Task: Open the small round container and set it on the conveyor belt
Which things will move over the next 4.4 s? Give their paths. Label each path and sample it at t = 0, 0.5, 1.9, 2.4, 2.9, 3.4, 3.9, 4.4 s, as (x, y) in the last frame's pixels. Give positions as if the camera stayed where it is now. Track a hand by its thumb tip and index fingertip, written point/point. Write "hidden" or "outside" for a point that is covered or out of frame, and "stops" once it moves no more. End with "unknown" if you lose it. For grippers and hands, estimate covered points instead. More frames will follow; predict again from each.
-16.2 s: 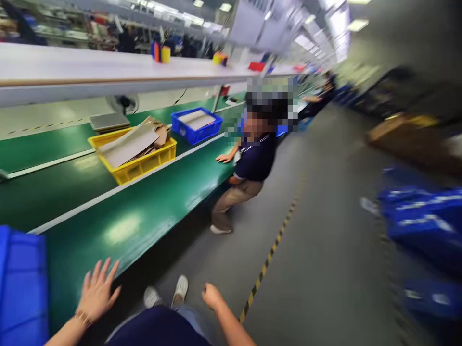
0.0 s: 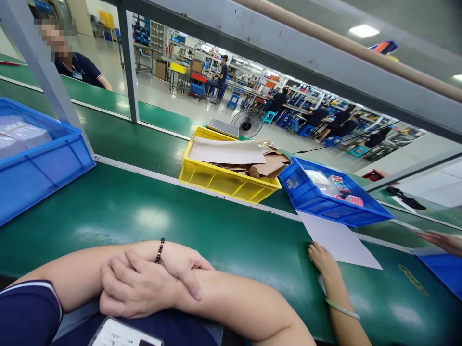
left hand: (199, 309)/(221, 288) (206, 273)/(208, 279) (195, 308)/(198, 295) (196, 308)/(202, 291) (201, 293)/(207, 290) (201, 292)/(204, 298) (203, 292)/(205, 298) (203, 295)/(205, 297)
right hand: (111, 313)/(106, 299) (112, 301)/(109, 290) (147, 235)/(138, 247) (164, 256)/(153, 252) (104, 287)/(97, 286) (112, 304)/(101, 291) (114, 305)/(106, 292) (114, 306)/(105, 293)

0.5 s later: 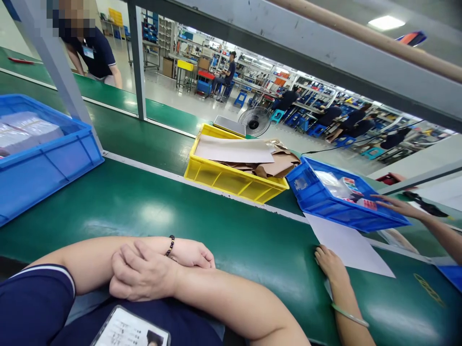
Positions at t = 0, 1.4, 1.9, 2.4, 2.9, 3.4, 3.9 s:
left hand: (210, 270)/(213, 276) (199, 303)/(202, 290) (200, 303)/(206, 287) (205, 289)/(211, 286) (205, 288)/(208, 294) (206, 288)/(209, 294) (207, 291)/(209, 293)
right hand: (120, 290)/(117, 280) (153, 229)/(144, 241) (168, 251)/(158, 247) (112, 277)/(105, 276) (119, 293)/(109, 281) (121, 294)/(113, 282) (121, 295)/(113, 282)

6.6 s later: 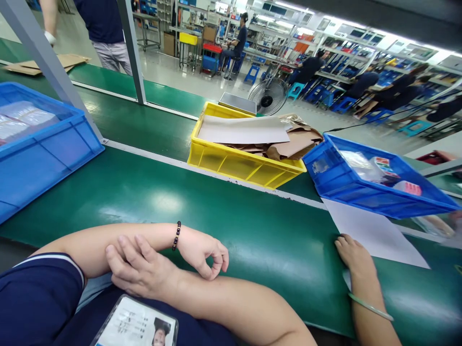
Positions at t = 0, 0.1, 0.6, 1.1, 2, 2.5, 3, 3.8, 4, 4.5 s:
left hand: (210, 281)/(209, 280) (209, 281)/(209, 280) (205, 285)/(207, 281) (209, 278)/(208, 277) (201, 278)/(202, 274) (208, 280)/(210, 279) (210, 279)/(211, 278) (202, 270)/(202, 268) (207, 277)/(207, 277) (204, 284)/(205, 281)

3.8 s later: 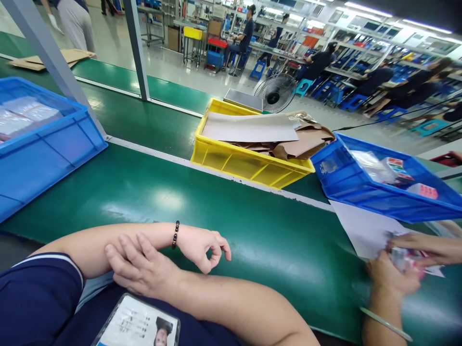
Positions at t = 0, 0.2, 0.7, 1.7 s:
left hand: (205, 272)/(206, 269) (211, 279)/(210, 279) (208, 286)/(209, 284) (207, 275)/(209, 279)

